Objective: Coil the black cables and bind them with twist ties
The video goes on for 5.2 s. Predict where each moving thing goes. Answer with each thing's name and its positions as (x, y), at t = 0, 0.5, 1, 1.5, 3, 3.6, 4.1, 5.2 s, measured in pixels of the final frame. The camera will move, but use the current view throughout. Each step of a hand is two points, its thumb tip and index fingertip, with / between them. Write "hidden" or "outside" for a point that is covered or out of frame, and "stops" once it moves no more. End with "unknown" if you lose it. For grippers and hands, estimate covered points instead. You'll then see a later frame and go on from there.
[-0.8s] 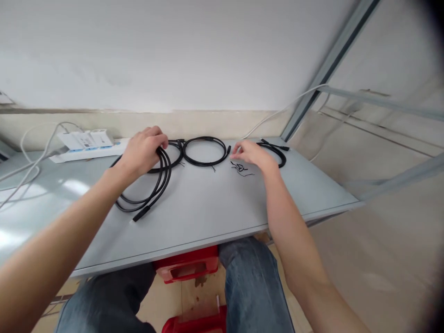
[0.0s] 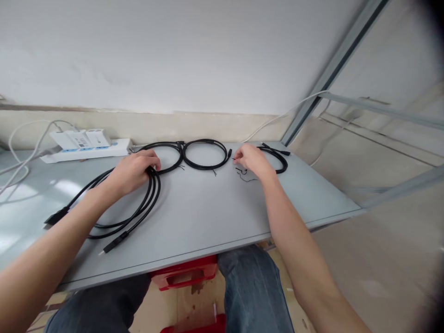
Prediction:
large thick black cable coil: (117, 205) (89, 217) stops
medium black cable coil: (205, 154) (205, 154) (204, 141) (176, 144) (174, 168) (173, 173) (172, 175) (172, 184)
black twist tie: hidden hidden hidden hidden (235, 165) (233, 163) (266, 119) (180, 171)
left hand: (146, 177)/(156, 173) (123, 185)/(143, 175) (188, 154)/(183, 165) (170, 150)/(167, 152) (151, 146)/(155, 147) (150, 156)/(154, 150) (148, 159)/(154, 149) (180, 171)/(179, 175)
right hand: (237, 163)/(234, 162) (201, 167)/(203, 162) (208, 152)/(196, 147) (176, 169)/(166, 168) (231, 162)/(234, 161) (241, 164)/(236, 164) (268, 126)/(266, 118) (183, 172)/(180, 173)

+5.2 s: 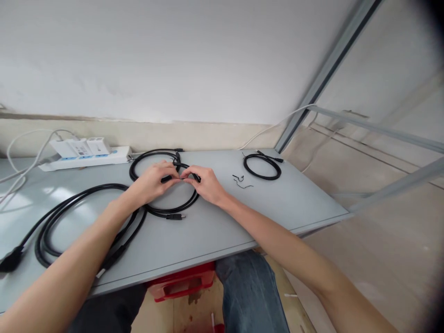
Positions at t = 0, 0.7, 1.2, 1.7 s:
right hand: (182, 180)/(180, 181) (183, 182)/(179, 179) (177, 183)/(186, 181) (184, 176)/(189, 179)

